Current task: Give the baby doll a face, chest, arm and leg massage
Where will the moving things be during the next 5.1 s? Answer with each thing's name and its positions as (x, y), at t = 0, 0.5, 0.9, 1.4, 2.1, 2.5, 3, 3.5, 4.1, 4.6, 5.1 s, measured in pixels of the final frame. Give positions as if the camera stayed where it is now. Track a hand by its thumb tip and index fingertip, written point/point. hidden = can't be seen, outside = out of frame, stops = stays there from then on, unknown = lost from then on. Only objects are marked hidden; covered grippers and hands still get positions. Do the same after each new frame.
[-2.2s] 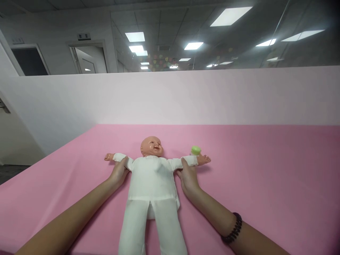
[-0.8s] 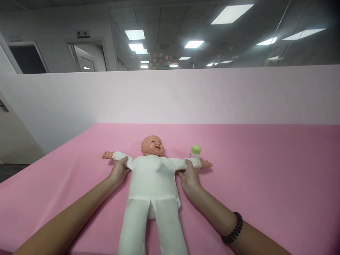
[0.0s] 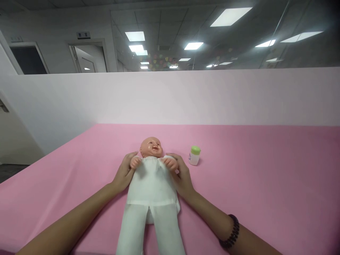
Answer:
left hand: (135, 163)/(137, 153) (127, 156)/(125, 155) (124, 155)/(118, 152) (137, 171)/(141, 159) (127, 161)/(128, 159) (129, 161)/(126, 155) (134, 167)/(136, 154) (127, 162)/(129, 161) (136, 172)/(141, 161) (126, 160)/(127, 158) (126, 163)/(128, 161)
right hand: (169, 166)/(167, 156) (182, 156)/(185, 155) (187, 155)/(189, 154) (174, 175)/(164, 163) (185, 160)/(187, 158) (180, 161)/(181, 156) (172, 172)/(170, 160) (185, 165)/(184, 164) (174, 179)/(166, 164) (184, 161)/(185, 159) (184, 165)/(184, 164)

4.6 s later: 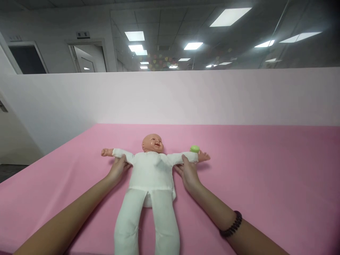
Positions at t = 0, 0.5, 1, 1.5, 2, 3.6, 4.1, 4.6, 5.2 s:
left hand: (127, 155)/(127, 154) (126, 158)/(128, 156) (128, 155)/(125, 153) (133, 165)/(141, 156) (128, 156)/(128, 155) unknown
right hand: (181, 155)/(182, 154) (182, 159)/(181, 158) (181, 157)/(183, 155) (172, 171)/(167, 160) (182, 157)/(183, 156) (195, 150)/(198, 149) (201, 147)/(201, 149) (200, 149)/(203, 150) (198, 150)/(202, 150)

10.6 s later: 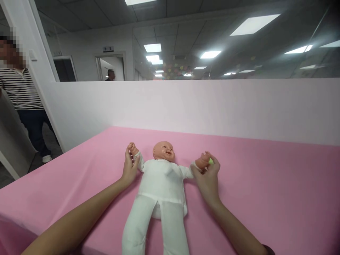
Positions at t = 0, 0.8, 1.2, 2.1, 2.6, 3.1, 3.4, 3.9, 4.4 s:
left hand: (139, 155)/(131, 146) (141, 155)/(138, 150) (136, 177)/(137, 171) (144, 158)/(141, 152) (143, 158)/(144, 150) (134, 179)/(138, 177) (140, 162)/(142, 157) (144, 157)/(144, 157) (141, 161)/(141, 154)
right hand: (191, 165)/(207, 157) (190, 161)/(187, 157) (207, 194)/(196, 184) (188, 161)/(192, 157) (191, 161)/(200, 148) (197, 195)/(185, 192) (190, 174)/(187, 161) (186, 163)/(185, 169) (192, 176)/(189, 163)

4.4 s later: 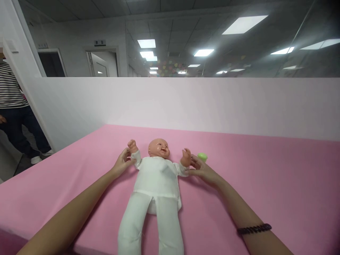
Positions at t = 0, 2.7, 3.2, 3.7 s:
left hand: (137, 159)/(136, 152) (108, 179)/(102, 171) unknown

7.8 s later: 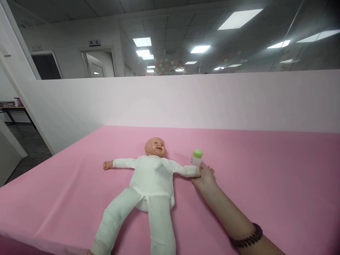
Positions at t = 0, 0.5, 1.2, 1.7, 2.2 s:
right hand: (199, 159)/(197, 158) (171, 165)/(171, 159) (185, 155)/(189, 150) (197, 163)/(199, 164) (174, 162)/(175, 156)

